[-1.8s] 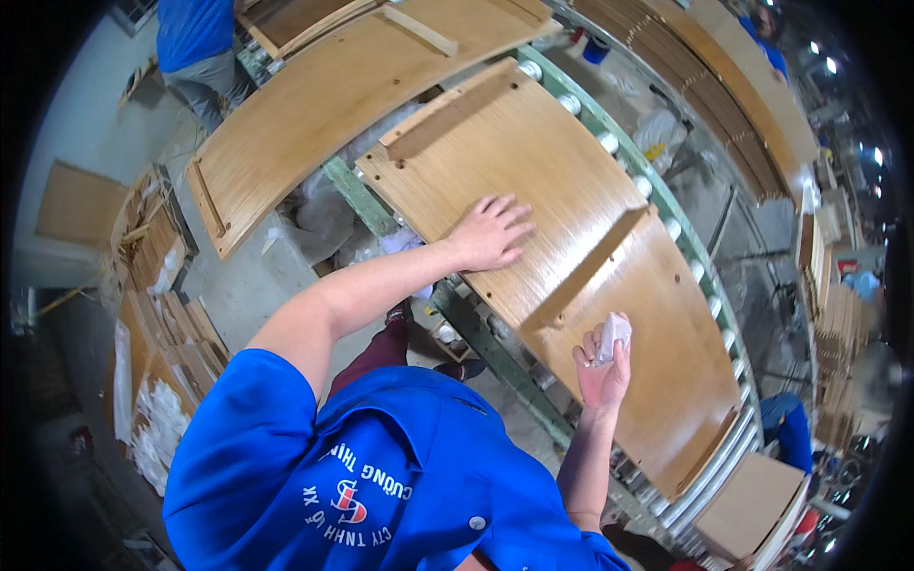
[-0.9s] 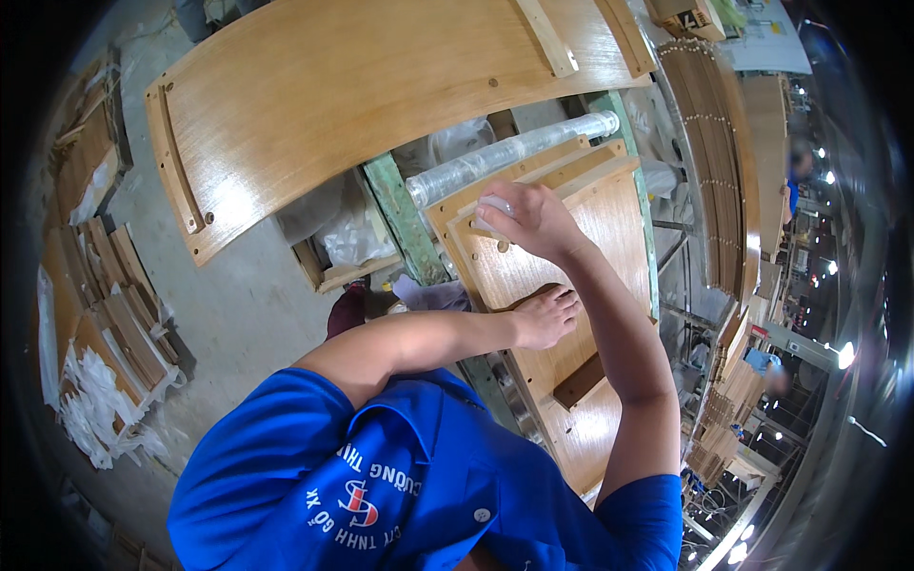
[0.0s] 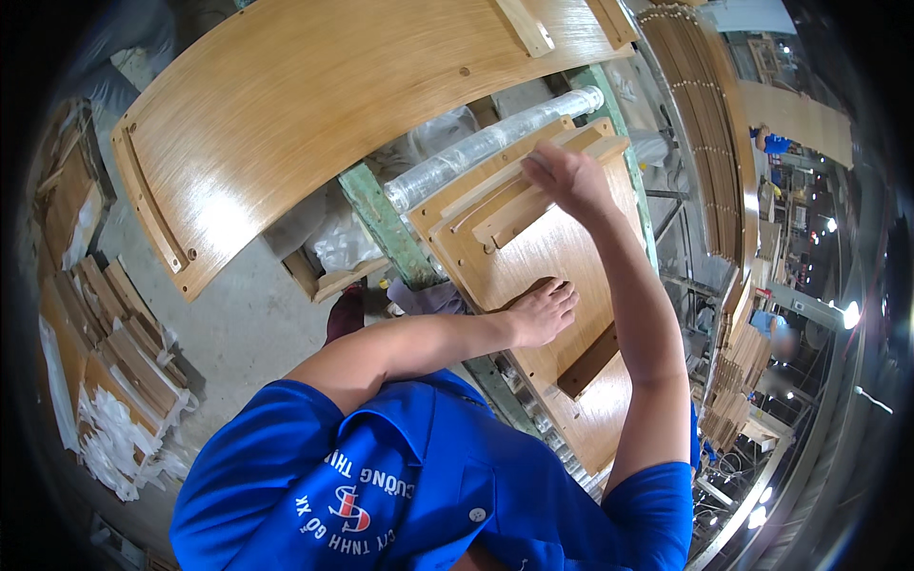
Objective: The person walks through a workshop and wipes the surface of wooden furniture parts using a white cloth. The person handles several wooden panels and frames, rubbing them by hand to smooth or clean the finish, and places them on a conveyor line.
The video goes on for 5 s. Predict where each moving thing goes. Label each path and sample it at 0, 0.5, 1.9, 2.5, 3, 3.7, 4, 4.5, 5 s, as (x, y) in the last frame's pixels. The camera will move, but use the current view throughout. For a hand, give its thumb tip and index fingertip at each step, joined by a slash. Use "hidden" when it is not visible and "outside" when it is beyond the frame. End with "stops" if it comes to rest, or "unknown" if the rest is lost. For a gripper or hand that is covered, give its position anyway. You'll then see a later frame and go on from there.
white wiping cloth: (536, 167) (559, 147) (620, 129) (505, 209) (592, 130) (639, 234) (555, 285) (478, 254) (483, 257)
left hand: (562, 325)/(572, 307) (559, 327)/(570, 309) (558, 338)/(568, 320) (557, 333)/(566, 317) (555, 336)/(565, 319) (555, 321)/(565, 308) (474, 351)/(483, 348) (264, 380)/(257, 374) (291, 329)/(291, 322)
right hand: (529, 166)/(543, 164) (552, 149)/(564, 150) (621, 116)/(627, 116) (497, 205)/(508, 201) (593, 130)/(601, 136) (657, 227)/(642, 220) (570, 281)/(562, 272) (479, 250)/(482, 238) (480, 251)/(487, 244)

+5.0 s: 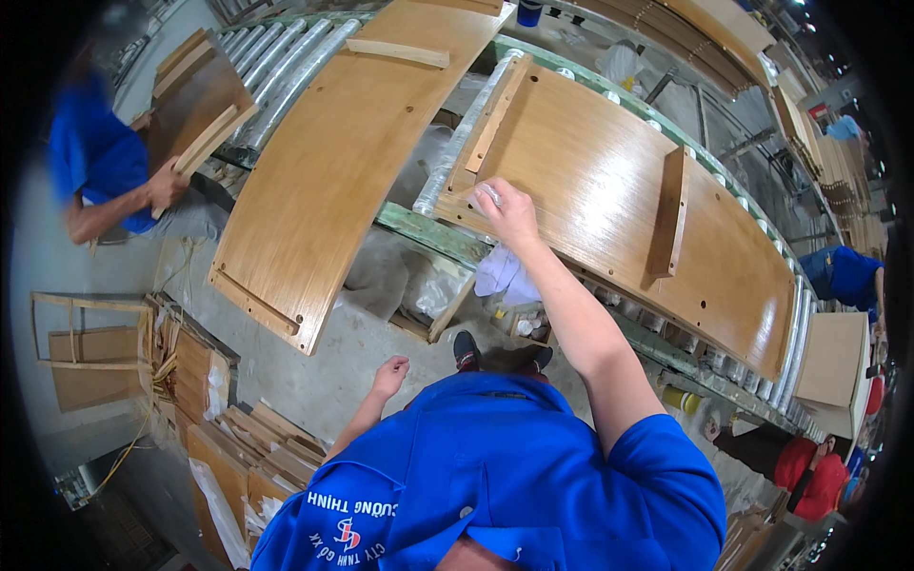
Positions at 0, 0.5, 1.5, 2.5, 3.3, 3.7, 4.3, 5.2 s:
white wiping cloth: (486, 197) (488, 205) (625, 279) (701, 327) (728, 346) (746, 363) (755, 369) (767, 382)
left hand: (409, 361)/(409, 358) (382, 373)/(382, 373) (416, 346)/(414, 345) (462, 347)/(457, 344) (500, 352)/(493, 348) (534, 354)/(527, 350) (550, 355)/(543, 353) (551, 353)/(544, 356)
right hand: (476, 192)/(483, 188) (484, 198)/(493, 197) (627, 271)/(628, 270) (706, 320)/(705, 321) (735, 343)/(731, 342) (753, 360)/(750, 360) (762, 368)/(759, 367) (776, 381)/(772, 382)

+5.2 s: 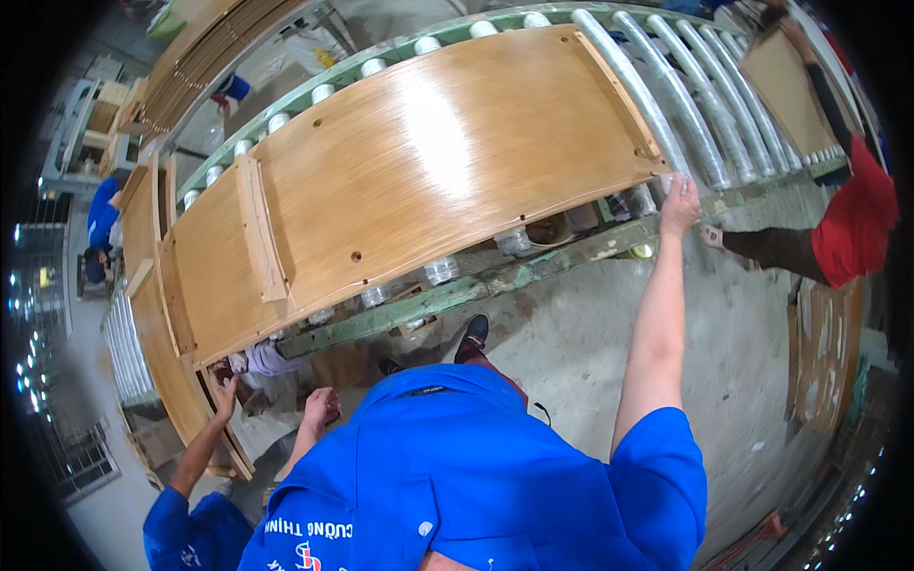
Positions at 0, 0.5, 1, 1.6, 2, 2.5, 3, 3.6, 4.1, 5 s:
white wiping cloth: (668, 183) (703, 182) (620, 138) (548, 321) (319, 270) (343, 400) (404, 448) (446, 511) (598, 420) (396, 534)
small crumpled whitish cloth: (237, 363) (237, 363) (237, 363) (245, 355) (315, 453) (380, 515) (424, 555) outside (415, 567) (531, 561)
left hand: (330, 382)/(335, 384) (317, 395)/(323, 393) (286, 402)/(290, 398) (247, 352)/(246, 347) (316, 444)/(313, 443) (372, 501)/(374, 496) (423, 539)/(421, 539) (529, 568)/(522, 565) (409, 554)/(411, 553) (523, 552)/(524, 552)
right hand: (679, 170)/(680, 174) (712, 173)/(702, 154) (622, 121)/(599, 100) (586, 301)/(535, 307) (310, 253)/(280, 260) (329, 391)/(320, 407) (398, 443)/(389, 455) (439, 509)/(435, 517) (595, 416)/(586, 418) (386, 531)/(387, 543)

